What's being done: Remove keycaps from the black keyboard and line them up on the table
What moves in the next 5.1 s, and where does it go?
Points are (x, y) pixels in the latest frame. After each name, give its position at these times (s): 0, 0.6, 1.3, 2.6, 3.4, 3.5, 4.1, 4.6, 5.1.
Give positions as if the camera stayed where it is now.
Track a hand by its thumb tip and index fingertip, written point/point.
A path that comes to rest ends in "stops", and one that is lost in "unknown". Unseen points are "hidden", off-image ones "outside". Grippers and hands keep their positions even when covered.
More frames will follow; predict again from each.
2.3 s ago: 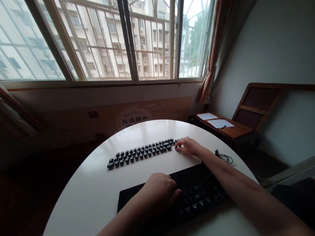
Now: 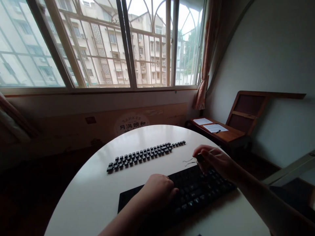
wire keycap puller: (193, 160) (209, 163) (207, 164) (216, 168) (190, 191) (190, 191) (199, 174) (193, 188) hidden
left hand: (175, 189)/(169, 196) (176, 186)/(169, 194) (177, 186)/(169, 194) (177, 187)/(170, 194) (184, 190)/(182, 190) (183, 189)/(181, 189) (181, 186)/(179, 186) (185, 194)/(181, 192) (177, 174)/(177, 177)
right hand: (201, 150)/(192, 156) (209, 161)/(209, 166) (207, 161)/(204, 164) (210, 167)/(208, 169) (203, 209)/(199, 209) (203, 209)/(198, 208) (207, 190)/(200, 186) (197, 190)/(189, 184) (177, 174)/(173, 171)

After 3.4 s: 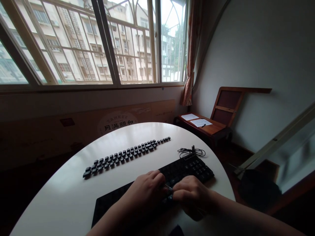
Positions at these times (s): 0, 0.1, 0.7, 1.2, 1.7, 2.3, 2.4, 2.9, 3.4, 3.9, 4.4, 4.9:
wire keycap puller: (170, 189) (170, 188) (178, 171) (172, 186) hidden hidden hidden hidden hidden hidden hidden (169, 131)
left hand: (164, 188)/(162, 189) (164, 188)/(162, 187) (161, 185)/(160, 185) (165, 192)/(162, 191) (156, 173)/(157, 177) (152, 171)/(155, 177) (153, 172)/(155, 178) (153, 172)/(154, 180) (154, 173)/(154, 180) (154, 175)/(155, 180) (154, 176)/(155, 181) (155, 177)/(154, 183)
right hand: (181, 205)/(177, 205) (181, 204)/(176, 204) (185, 186)/(178, 183) (176, 187)/(168, 182) (156, 174)/(152, 171) (158, 145)/(156, 144) (159, 147)/(158, 146) (160, 149)/(158, 146) (159, 149)/(157, 147) (159, 149)/(157, 146) (158, 146)/(157, 145) (171, 122)/(166, 130)

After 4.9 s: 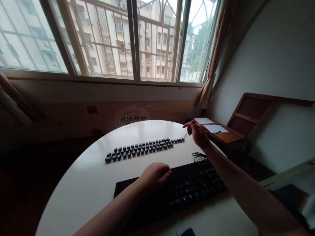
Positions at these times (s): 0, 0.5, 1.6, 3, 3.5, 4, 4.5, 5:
wire keycap puller: (188, 132) (206, 155) (214, 158) (212, 162) (217, 158) (201, 185) (183, 183) (182, 184)
left hand: (171, 174)/(169, 179) (171, 172)/(169, 178) (173, 172)/(169, 178) (174, 171)/(170, 177) (173, 171)/(170, 178) (175, 176)/(173, 178) (176, 181)/(172, 183) (172, 182)/(173, 183)
right hand: (193, 123)/(184, 131) (205, 155)/(201, 153) (208, 158)/(209, 163) (208, 161)/(210, 167) (212, 156)/(213, 161) (199, 186)/(197, 189) (193, 199)/(193, 201) (191, 197)/(192, 200)

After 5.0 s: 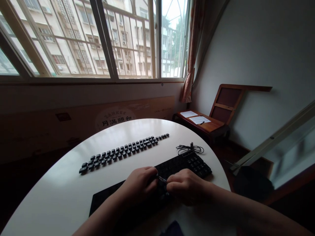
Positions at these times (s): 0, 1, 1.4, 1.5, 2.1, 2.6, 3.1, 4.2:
wire keycap puller: (164, 181) (160, 176) (158, 173) (158, 172) (154, 152) hidden hidden hidden
black keycap: hidden hidden hidden hidden (145, 152) (158, 140) stops
left hand: (155, 181)/(156, 182) (156, 179)/(155, 182) (154, 174)/(161, 174) (154, 171)/(160, 172) (145, 161)/(148, 173) (152, 168)/(144, 182) stops
right hand: (173, 193)/(174, 195) (172, 171)/(165, 171) (158, 169)/(151, 171) (158, 169)/(150, 170) (151, 151)/(147, 151) (161, 142)/(160, 141) (162, 144)/(159, 142) (160, 143)/(157, 140)

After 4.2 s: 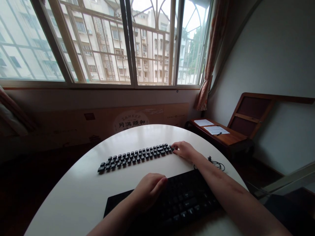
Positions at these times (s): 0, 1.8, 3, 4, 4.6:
wire keycap puller: hidden (220, 164) (214, 169) hidden (198, 173)
left hand: (169, 178)/(159, 192) (179, 205)/(181, 182) (179, 202)/(180, 184) (178, 202)/(180, 184) (175, 191)/(178, 182)
right hand: (174, 151)/(171, 148) (214, 164)/(212, 170) (210, 168)/(210, 174) unknown

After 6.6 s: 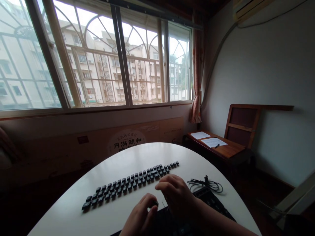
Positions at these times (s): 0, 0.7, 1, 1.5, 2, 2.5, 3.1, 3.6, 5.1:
wire keycap puller: (166, 202) (161, 208) hidden hidden hidden hidden hidden hidden (219, 187)
black keycap: hidden hidden (159, 182) (176, 173) (176, 171) (174, 170) (173, 169) (173, 170) (170, 172)
left hand: (157, 205)/(157, 210) (156, 200)/(158, 205) (154, 198)/(158, 197) (161, 224)/(164, 218) (162, 224)/(164, 218) (162, 224)/(165, 207) stops
right hand: (163, 194)/(157, 194) (154, 207)/(151, 203) (161, 185)/(157, 182) (178, 175)/(174, 171) (176, 176)/(176, 173) (175, 174)/(174, 172) (174, 171)/(173, 170) (175, 170)/(172, 168) (212, 184)/(210, 186)

